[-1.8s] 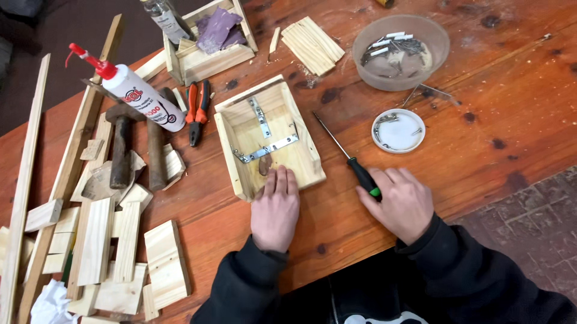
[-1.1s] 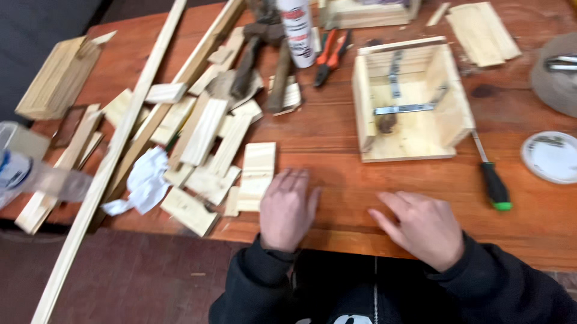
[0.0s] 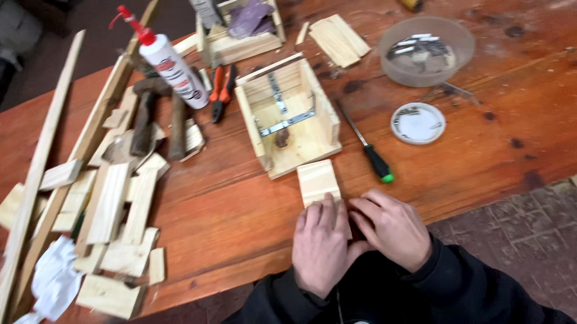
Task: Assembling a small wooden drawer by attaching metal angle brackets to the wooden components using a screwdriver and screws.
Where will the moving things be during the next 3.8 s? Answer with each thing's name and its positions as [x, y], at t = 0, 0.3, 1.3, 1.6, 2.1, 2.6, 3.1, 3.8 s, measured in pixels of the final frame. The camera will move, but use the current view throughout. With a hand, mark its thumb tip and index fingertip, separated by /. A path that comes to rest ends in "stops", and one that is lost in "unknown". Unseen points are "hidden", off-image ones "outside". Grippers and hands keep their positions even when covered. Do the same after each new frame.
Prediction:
small rectangular wooden board: [320, 189] [327, 184] [354, 204] [343, 199] [328, 196] stops
metal angle bracket: [453, 89] [453, 89] [452, 82] [379, 146] [335, 192] [333, 189] stops
left hand: [375, 244]/[339, 198] [388, 229]/[350, 195] [390, 159]/[385, 144] [350, 173]/[344, 167] [321, 204]/[314, 193] [319, 200]/[316, 189] [317, 197]/[317, 189] [317, 195]/[317, 186]
right hand: [353, 214]/[351, 203] [400, 191]/[400, 180] [461, 84]/[456, 72] [386, 143]/[385, 141] [346, 196]/[347, 185] [345, 194]/[344, 183] stops

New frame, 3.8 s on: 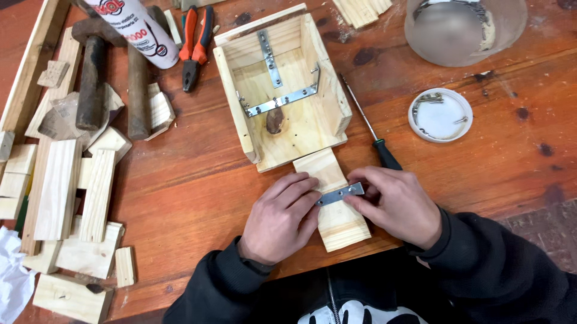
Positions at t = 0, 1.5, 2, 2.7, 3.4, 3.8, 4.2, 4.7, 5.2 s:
small rectangular wooden board: [332, 200] hidden hidden [345, 203] [331, 206] [339, 214] [340, 206] [338, 201] [328, 184]
metal angle bracket: [341, 193] hidden hidden [346, 187] [343, 188] [344, 193] [345, 191] [345, 191] [345, 180]
left hand: [320, 203]/[320, 193] [425, 130]/[429, 122] unknown
right hand: [353, 197]/[350, 181] [458, 112]/[457, 110] [448, 177]/[436, 170] [371, 178]/[382, 144] [341, 196]/[344, 146] [344, 193]/[338, 174] [348, 199]/[339, 177] [349, 197]/[348, 196] [338, 193]/[343, 192]

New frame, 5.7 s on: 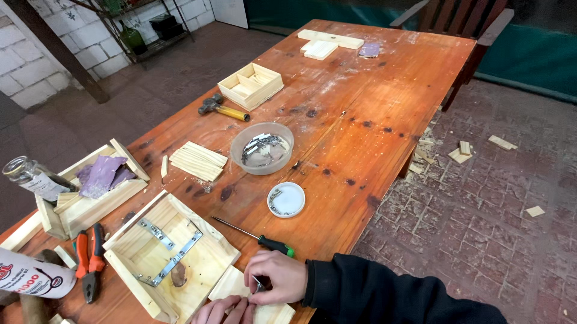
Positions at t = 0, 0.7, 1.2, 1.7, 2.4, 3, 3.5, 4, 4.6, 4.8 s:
screwdriver with black and green handle: [258, 238] [258, 238] [258, 238] [258, 238] [258, 238] [258, 238] [258, 238] [261, 241] [265, 239] [278, 240]
small rectangular wooden board: [248, 298] [251, 303] [251, 303] [250, 302] [251, 305] [250, 297] [248, 294] [231, 291] [223, 293] [226, 290]
metal angle bracket: [258, 284] [255, 292] [255, 291] [255, 291] [250, 299] [266, 289] [265, 287] [250, 288] [243, 293] [248, 293]
small metal screw: hidden hidden hidden hidden hidden [265, 288] [263, 285] [248, 287] [239, 292] [243, 292]
left hand: [250, 299]/[246, 298] [252, 299]/[247, 297] [252, 299]/[246, 295] [251, 299]/[246, 296] [246, 314]/[221, 303] [252, 295]/[223, 276] [257, 291]/[251, 280] [239, 292]/[234, 280] [231, 297]/[227, 293] [233, 297]/[229, 289]
right hand: [251, 299]/[254, 292] [257, 296]/[248, 294] [257, 295]/[250, 295] [253, 298]/[248, 292] [259, 297]/[255, 281] [265, 295]/[267, 286] [265, 291]/[264, 277] [287, 259]/[283, 241] [275, 249]/[275, 239] [288, 246]/[277, 232]

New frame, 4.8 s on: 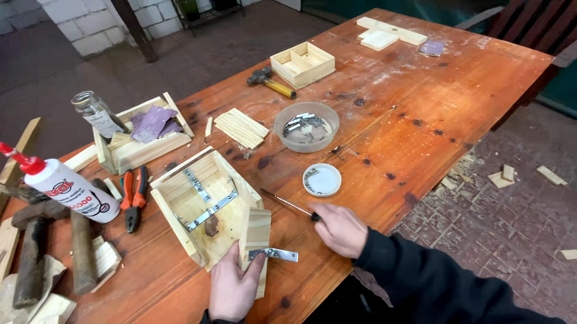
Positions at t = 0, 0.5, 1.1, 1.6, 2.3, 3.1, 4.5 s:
screwdriver with black and green handle: [308, 214] [338, 242] [338, 254] [342, 255] [349, 256] [353, 260] [339, 262]
small rectangular wooden board: [255, 247] [255, 245] [254, 241] [258, 236] [265, 237] [268, 237] [262, 237]
metal angle bracket: [274, 255] [275, 254] [274, 254] [278, 254] [285, 258] [286, 259] [281, 260]
left hand: [261, 254]/[257, 247] [260, 253]/[252, 238] [259, 254]/[250, 236] [263, 256]/[255, 234] [268, 257]/[259, 230] [271, 258]/[261, 228] [264, 258]/[258, 239]
right hand: [318, 222]/[309, 206] [353, 249]/[344, 236] [360, 254]/[352, 253] [359, 259]/[353, 249] [363, 262]/[361, 251] [363, 268]/[359, 254] [358, 269]/[350, 260]

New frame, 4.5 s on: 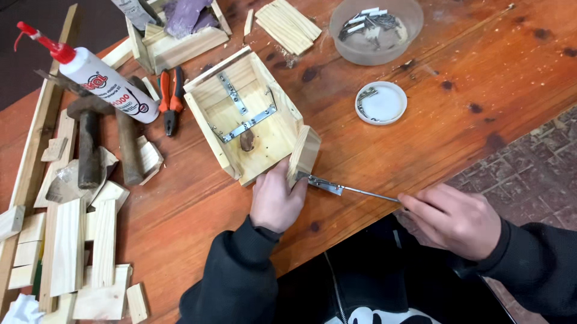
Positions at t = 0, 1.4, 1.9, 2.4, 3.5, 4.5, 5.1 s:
screwdriver with black and green handle: [388, 198] [399, 201] [389, 209] [372, 206] [405, 213] [405, 148] [405, 148]
small rectangular wooden board: [303, 157] [310, 161] [310, 162] [306, 161] [306, 161] [343, 147] [341, 151]
metal angle bracket: [321, 184] [325, 188] [325, 193] [323, 191] [322, 190] [360, 162] [357, 166]
left hand: [303, 180]/[298, 159] [307, 183]/[305, 154] [311, 185]/[304, 165] [304, 185]/[300, 159] [305, 183]/[301, 161] [347, 158]/[345, 148] [345, 160]/[343, 147]
right hand: [409, 209]/[403, 198] [411, 212]/[380, 193] [399, 219]/[378, 204] [395, 223]/[374, 200] [402, 225]/[386, 201] [361, 100]/[372, 95] [384, 94]/[369, 94]

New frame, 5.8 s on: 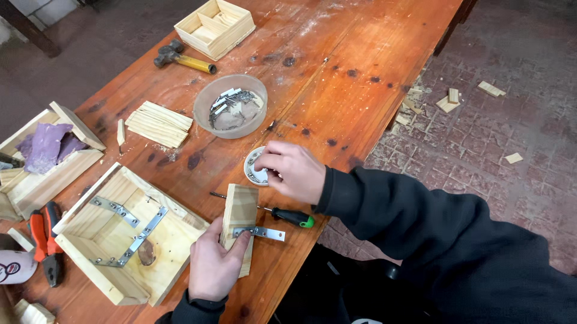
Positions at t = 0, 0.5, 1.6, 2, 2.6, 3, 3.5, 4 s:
screwdriver with black and green handle: [272, 212] [272, 212] [272, 212] [272, 212] [267, 217] [304, 210] [313, 247] [311, 248]
small rectangular wooden board: [240, 223] [241, 221] [240, 213] [236, 214] [226, 218] stops
metal angle bracket: [260, 233] [263, 233] hidden hidden [247, 245] stops
left hand: [245, 235]/[241, 220] [247, 235]/[240, 231] [243, 236]/[240, 234] [241, 238]/[237, 232] [230, 243]/[222, 232] [225, 240]/[217, 237] [228, 240]/[221, 227] [226, 241]/[222, 234]
right hand: [270, 168]/[258, 169] [265, 192]/[251, 192] [238, 236]/[235, 235] [238, 238]/[237, 236] [288, 224]/[284, 203] [328, 219]/[323, 203] [349, 244]/[338, 239] [342, 251]/[335, 241]

